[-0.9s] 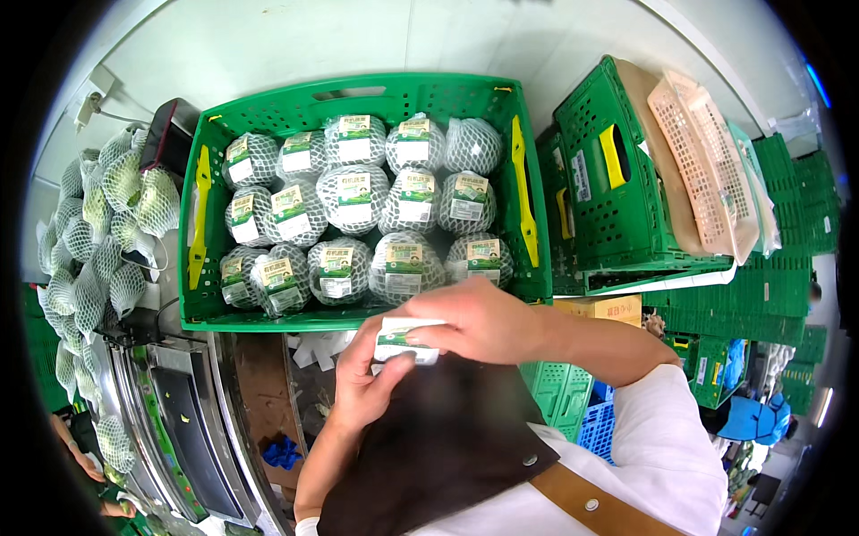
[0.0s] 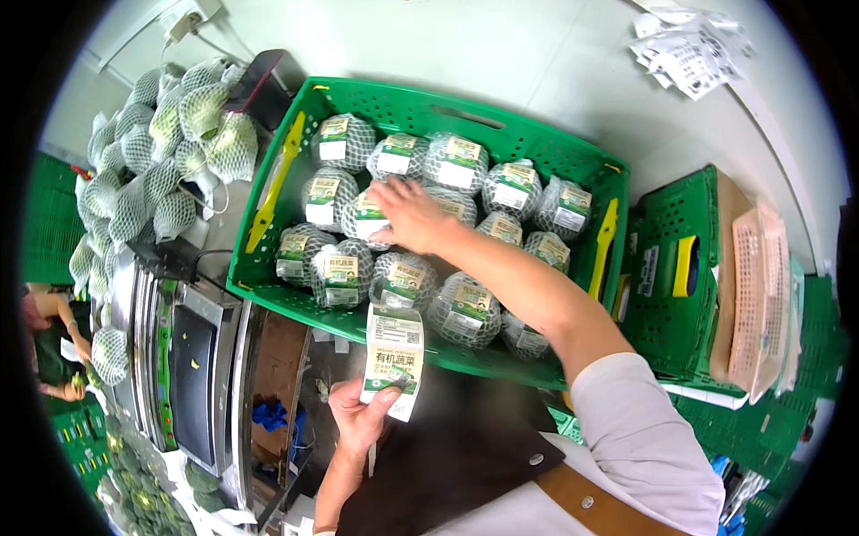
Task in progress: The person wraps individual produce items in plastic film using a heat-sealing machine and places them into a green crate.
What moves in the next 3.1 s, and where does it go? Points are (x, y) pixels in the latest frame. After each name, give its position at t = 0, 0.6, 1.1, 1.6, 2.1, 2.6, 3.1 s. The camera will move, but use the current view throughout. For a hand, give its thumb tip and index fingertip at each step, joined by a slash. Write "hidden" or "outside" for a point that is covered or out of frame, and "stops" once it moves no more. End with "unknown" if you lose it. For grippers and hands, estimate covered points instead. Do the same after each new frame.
strip of green and white produce labels: (393, 359) (352, 381) (272, 393) (258, 384) (284, 324) (274, 325) (263, 325)
left hand: (397, 393)/(393, 380) (335, 392)/(334, 392) (269, 395)/(272, 389) (248, 378)/(254, 393) (226, 442)/(222, 435) (197, 446)/(203, 440) (210, 468)/(212, 460)
right hand: (373, 224)/(377, 183) (326, 345)/(323, 351) (261, 383)/(252, 354) (246, 363)/(250, 354) (266, 307)/(282, 304) (217, 308)/(235, 279) (214, 336)/(235, 311)

